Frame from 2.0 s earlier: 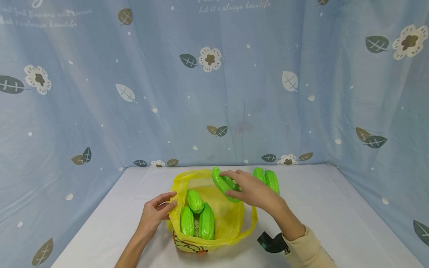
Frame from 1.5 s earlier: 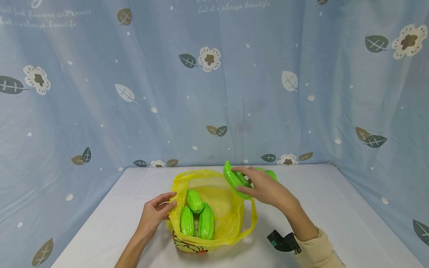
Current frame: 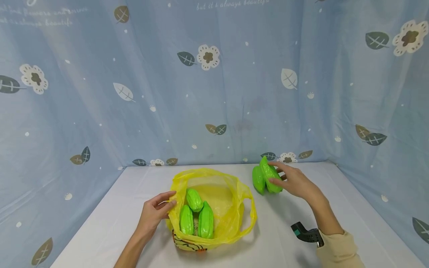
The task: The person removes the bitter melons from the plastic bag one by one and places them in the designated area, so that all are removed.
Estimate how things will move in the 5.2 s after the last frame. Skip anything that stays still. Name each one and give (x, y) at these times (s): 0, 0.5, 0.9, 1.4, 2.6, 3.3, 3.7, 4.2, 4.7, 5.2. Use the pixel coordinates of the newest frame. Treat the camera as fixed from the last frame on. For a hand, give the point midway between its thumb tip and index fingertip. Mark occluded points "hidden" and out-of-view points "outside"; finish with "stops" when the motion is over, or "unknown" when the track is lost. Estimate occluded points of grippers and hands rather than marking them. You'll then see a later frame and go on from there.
green bitter melon: (271, 176) (277, 175) (281, 175) (283, 179) stops
right hand: (269, 173) (276, 172) (279, 172) (283, 175) (284, 178) (285, 175) (283, 172) (280, 170) (277, 168) (271, 169)

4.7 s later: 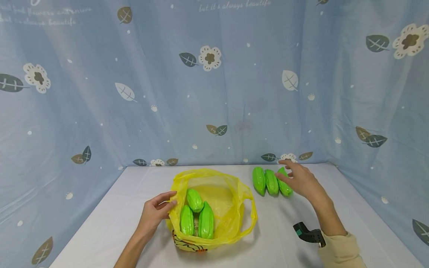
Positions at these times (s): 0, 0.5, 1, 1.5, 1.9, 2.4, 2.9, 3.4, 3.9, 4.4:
right hand: (278, 169) (272, 170) (262, 174) (255, 179) (244, 183) (232, 188) (220, 192) (212, 197) (210, 201) (205, 207)

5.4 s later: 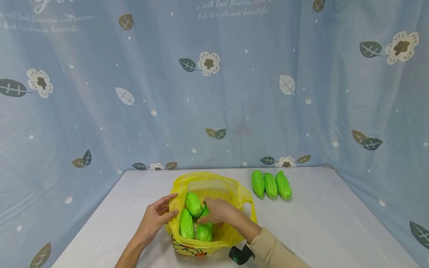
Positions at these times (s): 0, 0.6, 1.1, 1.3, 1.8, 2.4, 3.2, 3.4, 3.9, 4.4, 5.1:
green bitter melon: (204, 225) (205, 225) (205, 224) (206, 224) (208, 222) (212, 217) (220, 211) (223, 208) (231, 203) (240, 201) (252, 198)
right hand: (199, 216) (197, 218) (198, 218) (198, 216) (200, 212) (202, 208) (208, 200) (211, 197) (220, 192) (231, 190) (244, 187)

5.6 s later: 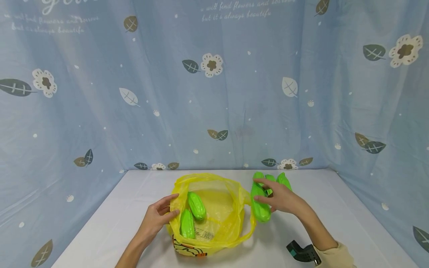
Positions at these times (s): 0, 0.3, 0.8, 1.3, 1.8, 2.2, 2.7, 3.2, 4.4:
green bitter melon: (261, 202) (263, 205) (265, 209) (265, 213) stops
right hand: (253, 191) (255, 194) (257, 199) (258, 202) (258, 203) (258, 203) (260, 201) (263, 199) (254, 186)

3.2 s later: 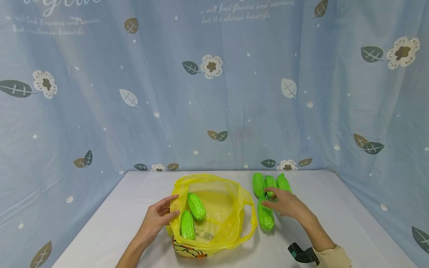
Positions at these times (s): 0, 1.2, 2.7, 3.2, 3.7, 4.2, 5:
right hand: (262, 199) (254, 187) (212, 191) (205, 197) (202, 200) (195, 200) (188, 204)

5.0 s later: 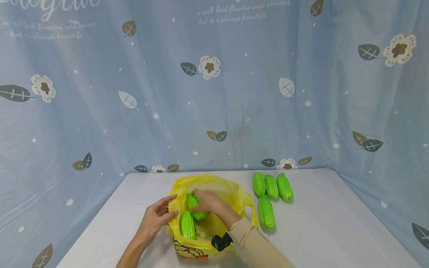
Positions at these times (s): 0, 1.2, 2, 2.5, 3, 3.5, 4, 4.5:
green bitter melon: (196, 207) (201, 204) (208, 201) (215, 198) (224, 197) (234, 196) (245, 195) (254, 194)
right hand: (188, 205) (195, 203) (201, 199) (209, 195) (218, 194) (228, 192) (240, 191) (250, 190)

